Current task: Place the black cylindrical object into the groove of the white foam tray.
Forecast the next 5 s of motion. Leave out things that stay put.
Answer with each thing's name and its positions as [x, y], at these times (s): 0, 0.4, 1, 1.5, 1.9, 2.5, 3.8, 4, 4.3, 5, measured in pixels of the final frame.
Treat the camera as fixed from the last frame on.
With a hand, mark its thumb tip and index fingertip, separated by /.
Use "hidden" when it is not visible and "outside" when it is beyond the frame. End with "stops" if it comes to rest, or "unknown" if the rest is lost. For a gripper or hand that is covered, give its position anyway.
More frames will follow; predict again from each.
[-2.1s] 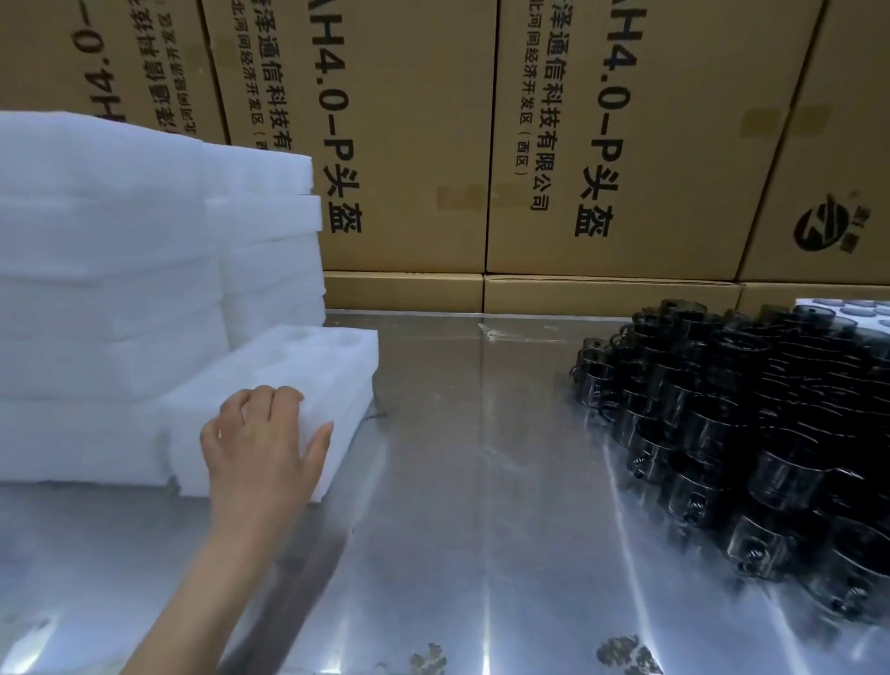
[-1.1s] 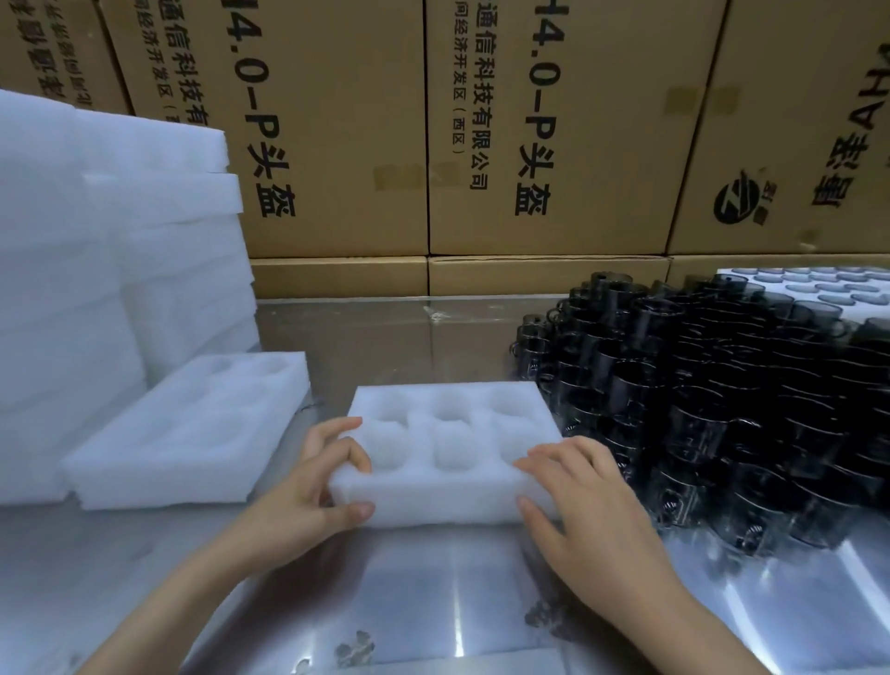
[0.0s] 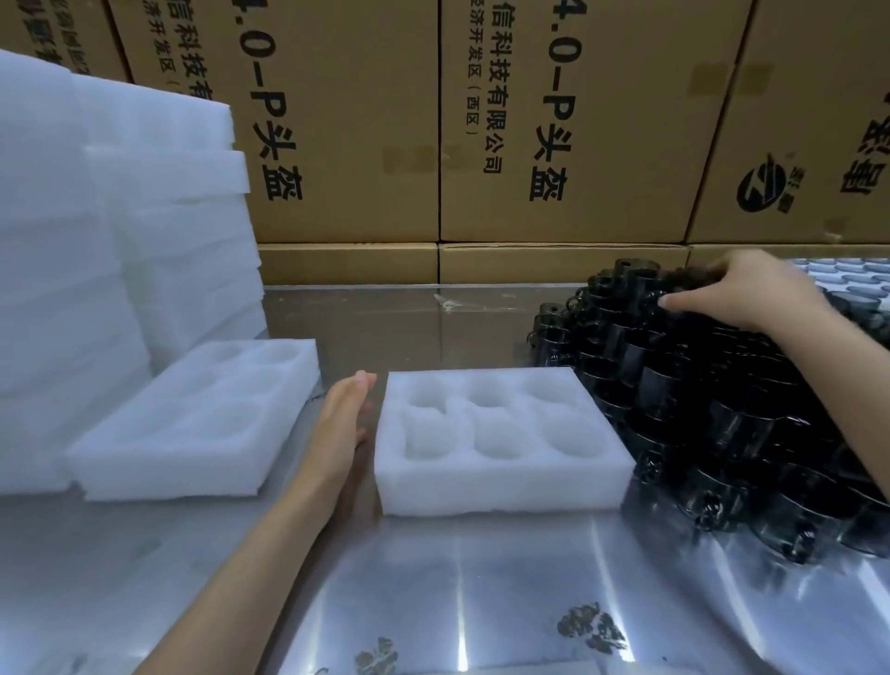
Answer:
smoky black glass cup: [688, 295] [465, 355] [428, 373] [429, 374] [434, 384] [432, 387] [425, 388] [433, 387] stops
smoky black glass cup: hidden hidden hidden hidden hidden hidden hidden hidden [633, 283] [639, 254]
left hand: [364, 374]/[383, 377] [436, 371]/[418, 314] [421, 370]/[426, 345] [418, 362]/[413, 322] [410, 381]/[428, 341] [415, 391]/[422, 346] [426, 418]/[418, 366] [420, 392]/[415, 354] [414, 393]/[432, 367] [419, 396]/[446, 395]
right hand: [651, 302]/[710, 292] [476, 379]/[426, 322] [457, 380]/[413, 338] [470, 379]/[434, 334] [460, 396]/[430, 353] [435, 392]/[420, 344] [434, 395]/[423, 369] [464, 359]/[457, 330] [612, 279]/[623, 258] [623, 252]/[637, 247]

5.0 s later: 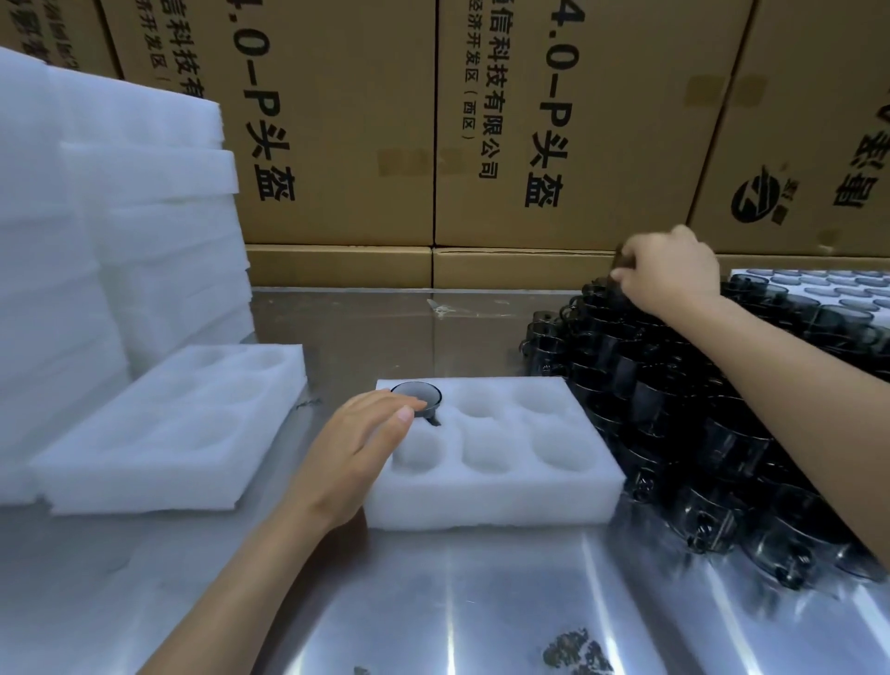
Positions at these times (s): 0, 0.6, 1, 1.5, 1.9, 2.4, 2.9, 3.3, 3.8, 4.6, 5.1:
white foam tray: [489, 451] [489, 451] [489, 451] [489, 451] [489, 451] [489, 451] [489, 451] [489, 451] [489, 451] [490, 451] [435, 436]
smoky black glass cup: [633, 264] [479, 377] [498, 364] [474, 383] [472, 383] [482, 390] [482, 397] [480, 396] [428, 387] stops
smoky black glass cup: hidden [632, 287] [632, 287] [632, 287] [632, 287] [632, 287] [632, 287] [632, 287] [628, 282] [573, 299] [512, 360]
left hand: [404, 409]/[433, 407] [400, 401]/[432, 405] [419, 409]/[436, 406] [447, 400]/[459, 350] [447, 418]/[466, 362] [449, 434]/[481, 372] [460, 436]/[474, 380] [457, 418]/[465, 374] [414, 407]/[441, 407] [419, 440]/[444, 415] [325, 418]/[386, 397]
right hand: [617, 261]/[631, 256] [469, 372]/[474, 378] [505, 357]/[507, 369] [449, 374]/[472, 381] [453, 377]/[467, 390] [509, 406]/[468, 374] [496, 417]/[459, 383] [494, 411]/[463, 382] [623, 282]/[638, 266] [558, 251]/[578, 290] [513, 352]/[502, 354]

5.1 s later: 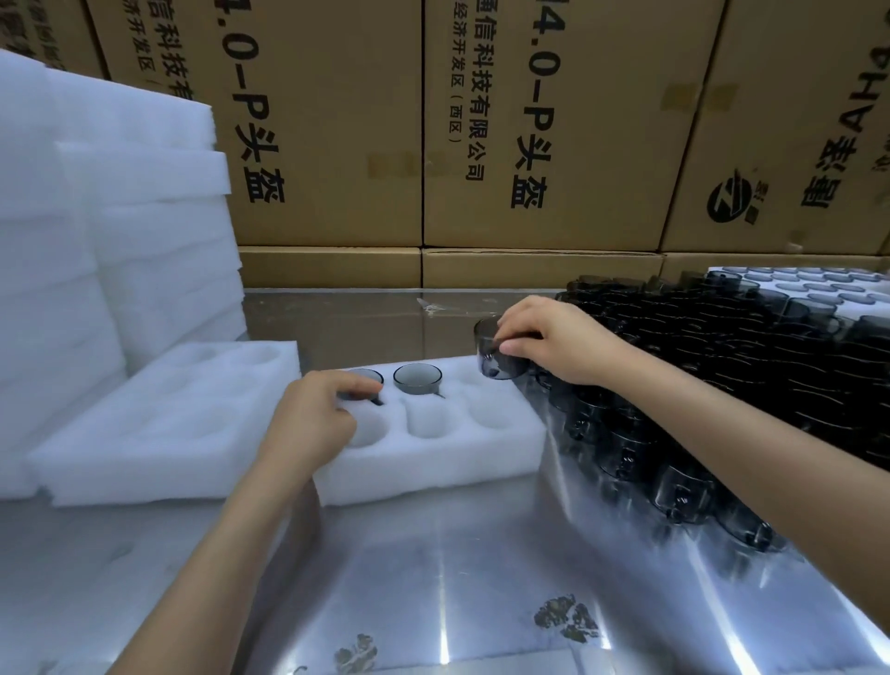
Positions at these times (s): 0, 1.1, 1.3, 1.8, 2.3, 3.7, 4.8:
smoky black glass cup: [501, 348] [475, 358] [478, 359] [479, 359] [471, 369] [484, 372] [485, 373]
left hand: [323, 408]/[381, 388] [342, 403]/[388, 390] [344, 402]/[390, 391] [447, 379]/[462, 333] [460, 396]/[469, 343] [475, 400]/[483, 373] [466, 393]/[478, 361]
right hand: [501, 342]/[492, 345] [470, 355]/[475, 364] [472, 359]/[475, 367] [496, 345]/[476, 305] [478, 380]/[456, 346] [509, 380]/[498, 380] [499, 378]/[502, 384]

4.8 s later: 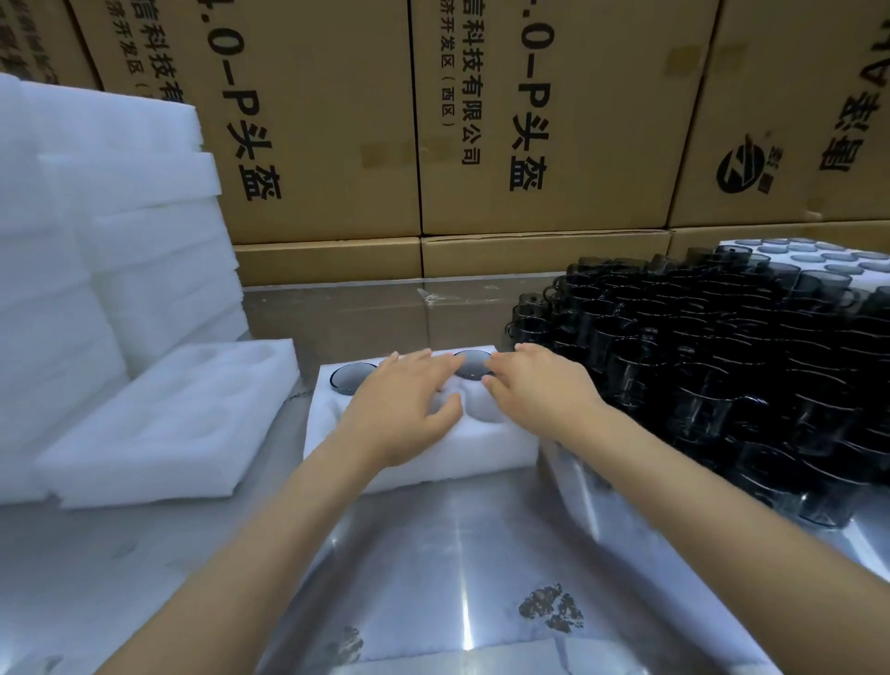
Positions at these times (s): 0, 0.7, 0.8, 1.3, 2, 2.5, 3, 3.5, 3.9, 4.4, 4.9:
smoky black glass cup: hidden [613, 358] [605, 349] [483, 391] [484, 404] stops
smoky black glass cup: hidden hidden hidden [696, 403] [696, 403] [696, 403] [685, 398] [427, 381] [409, 402] [416, 403] [418, 417]
left hand: [454, 386]/[468, 353] [422, 398]/[435, 390] [420, 395]/[436, 386] [422, 399]/[435, 372] [487, 443]/[480, 378] [478, 436]/[469, 375] [396, 378]/[399, 329] [363, 377]/[381, 326] [364, 387]/[406, 381] [355, 413]/[387, 375] [391, 439]/[405, 416]
right hand: [489, 369]/[495, 374] [605, 337]/[600, 325] [594, 324]/[595, 308] [495, 386]/[467, 365] [490, 419]/[466, 370] [562, 378]/[569, 344] [648, 376]/[671, 367] [448, 388]/[433, 376] [434, 402]/[415, 400] [416, 423]/[406, 354] [404, 455]/[404, 386]

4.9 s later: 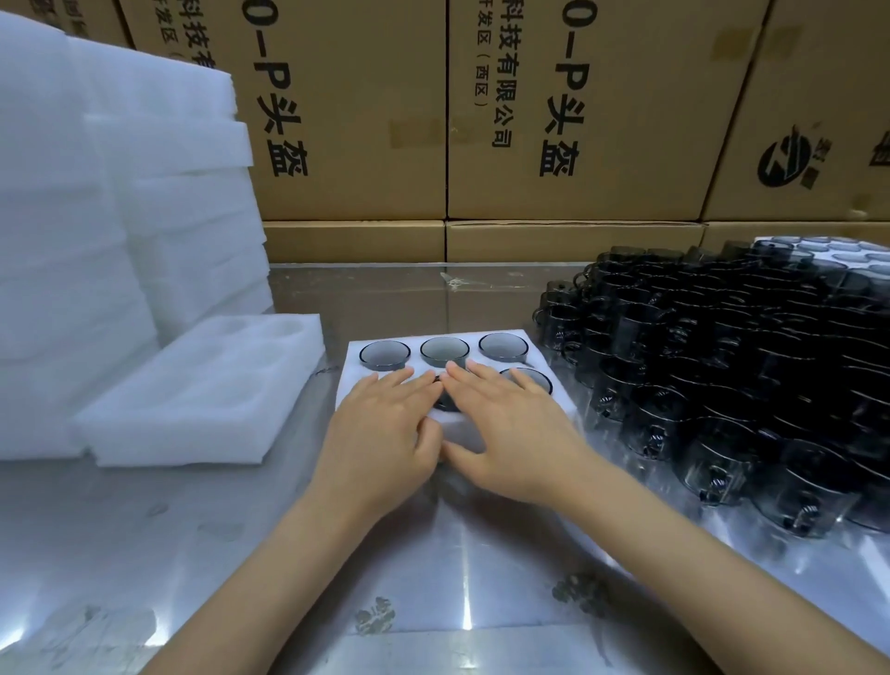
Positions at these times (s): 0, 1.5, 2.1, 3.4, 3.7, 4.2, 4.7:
white foam tray: [453, 394] [453, 394] [453, 394] [447, 394] [449, 376] [415, 303] [399, 270]
smoky black glass cup: [385, 355] [385, 355] [385, 355] [385, 355] [383, 341] [373, 282] [366, 252]
smoky black glass cup: [445, 351] [445, 351] [445, 351] [445, 351] [441, 338] [413, 280] [398, 252]
smoky black glass cup: [503, 347] [503, 347] [503, 347] [503, 347] [498, 336] [454, 278] [429, 250]
smoky black glass cup: [527, 383] [527, 383] [527, 383] [527, 383] [516, 373] [461, 300] [434, 264]
smoky black glass cup: [451, 395] hidden hidden [452, 393] [448, 375] [416, 301] [399, 264]
smoky black glass cup: hidden [385, 367] [372, 387] [381, 397] [378, 378] [372, 302] [364, 265]
left hand: [424, 416]/[435, 395] [414, 394]/[355, 347] [401, 408]/[374, 347] [453, 519]/[447, 405] [454, 408]/[461, 355] [424, 335]/[394, 283] [408, 291]/[377, 251]
right hand: [434, 433]/[435, 365] [379, 372]/[400, 373] [354, 396]/[375, 395] [492, 418]/[483, 397] [454, 418]/[446, 418] [433, 342]/[433, 339] [443, 290]/[449, 283]

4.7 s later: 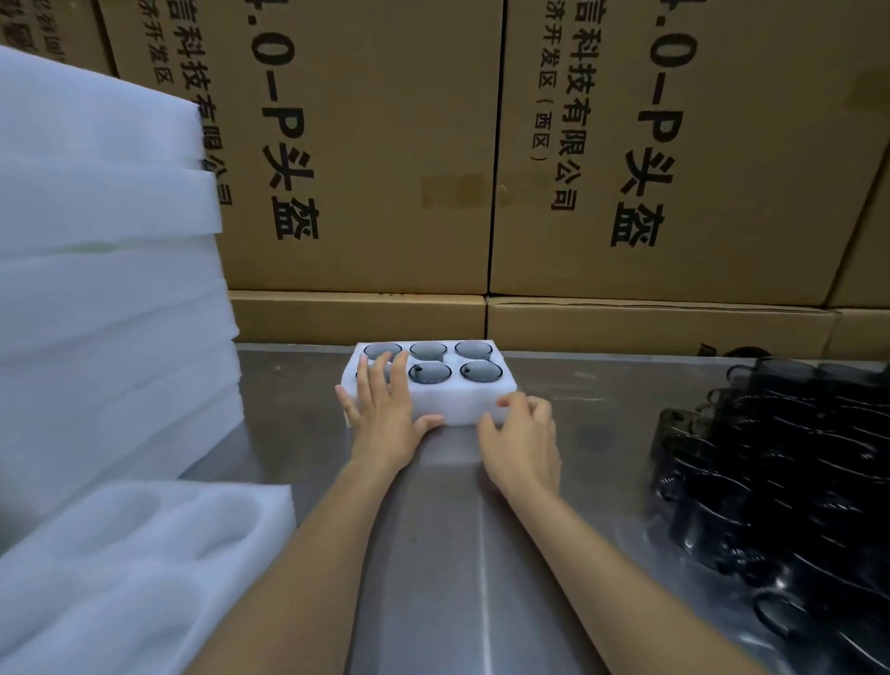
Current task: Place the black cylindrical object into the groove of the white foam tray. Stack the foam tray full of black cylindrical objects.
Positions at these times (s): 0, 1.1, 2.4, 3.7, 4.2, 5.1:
white foam tray: [430, 380] [461, 354] [478, 401] stops
white foam tray: [125, 592] [125, 592] [125, 592] outside outside outside
smoky black glass cup: [382, 351] [427, 330] [430, 367] stops
smoky black glass cup: [428, 351] [463, 330] [484, 369] stops
smoky black glass cup: [474, 349] [500, 331] [537, 370] stops
smoky black glass cup: [481, 372] [504, 345] [539, 384] stops
smoky black glass cup: [430, 372] [462, 343] [481, 383] stops
smoky black glass cup: [378, 373] [421, 342] [423, 379] stops
left hand: [440, 407]/[398, 348] [412, 375]/[390, 347] [462, 605]/[461, 542] outside outside outside/[495, 627]
right hand: [495, 415]/[502, 401] [500, 382]/[512, 362] [551, 620]/[543, 591] outside outside/[881, 545] [847, 498]/[821, 507]

